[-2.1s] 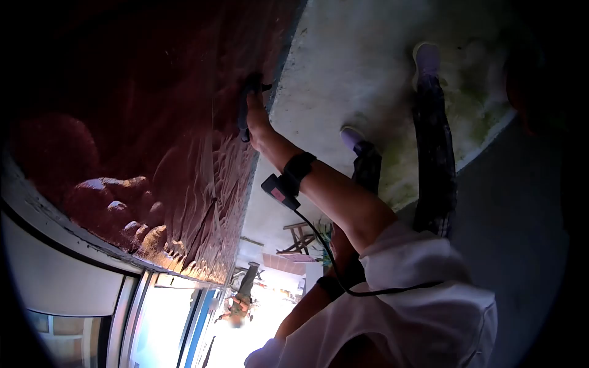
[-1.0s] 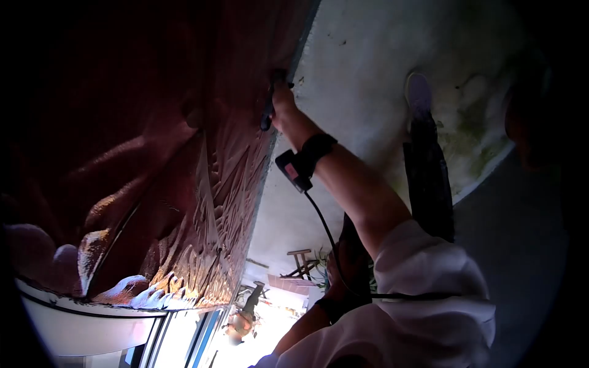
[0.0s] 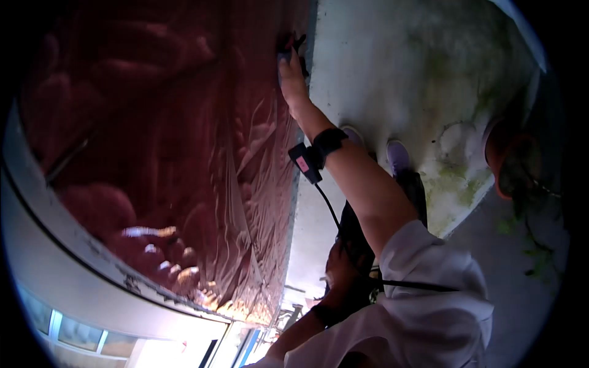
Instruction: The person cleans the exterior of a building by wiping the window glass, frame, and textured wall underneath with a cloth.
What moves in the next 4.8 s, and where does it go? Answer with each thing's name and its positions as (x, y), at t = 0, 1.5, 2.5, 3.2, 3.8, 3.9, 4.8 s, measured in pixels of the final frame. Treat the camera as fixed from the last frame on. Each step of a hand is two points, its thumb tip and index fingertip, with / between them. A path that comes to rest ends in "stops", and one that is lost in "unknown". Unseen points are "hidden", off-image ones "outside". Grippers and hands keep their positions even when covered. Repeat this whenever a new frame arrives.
dark gray and pink cloth: (287, 50) (246, 114) (203, 92) (56, 97) hidden hidden outside
left hand: (362, 255)/(344, 238) (347, 252)/(347, 242) (356, 250)/(346, 241) (354, 251)/(345, 237) (324, 291)/(322, 260) (322, 286)/(321, 251) (384, 227)/(391, 189)
right hand: (281, 56)/(292, 42) (236, 125)/(240, 92) (202, 103)/(222, 56) (54, 146)/(47, 59) unknown

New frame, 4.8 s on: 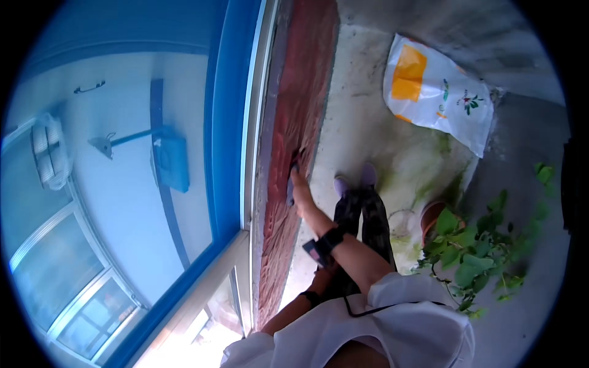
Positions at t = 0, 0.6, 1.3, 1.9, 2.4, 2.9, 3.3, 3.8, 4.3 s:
dark gray and pink cloth: (294, 175) (303, 82) outside (319, 43) (324, 7) (324, 65) (311, 127) (336, 44) (312, 146)
left hand: (338, 269)/(341, 254) (344, 255)/(346, 236) (363, 250)/(346, 232) (353, 251)/(346, 236) (356, 254)/(348, 237) (352, 260)/(347, 245) (352, 262)/(344, 245) (362, 260)/(351, 243) (357, 256)/(350, 236)
right hand: (292, 167)/(291, 162) (298, 81)/(301, 68) outside (315, 42)/(318, 42) (324, 7)/(325, 7) (322, 66)/(324, 65) (314, 119)/(308, 117) (335, 21)/(327, 24) (311, 139)/(314, 136)

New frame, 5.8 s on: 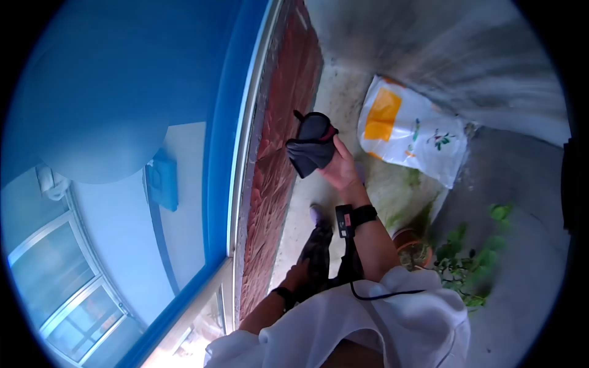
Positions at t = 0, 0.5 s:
dark gray and pink cloth: (311, 144) (306, 201)
left hand: (318, 272)/(310, 256) (264, 217)/(282, 189)
right hand: (335, 131)/(317, 129) (333, 164)/(297, 165)

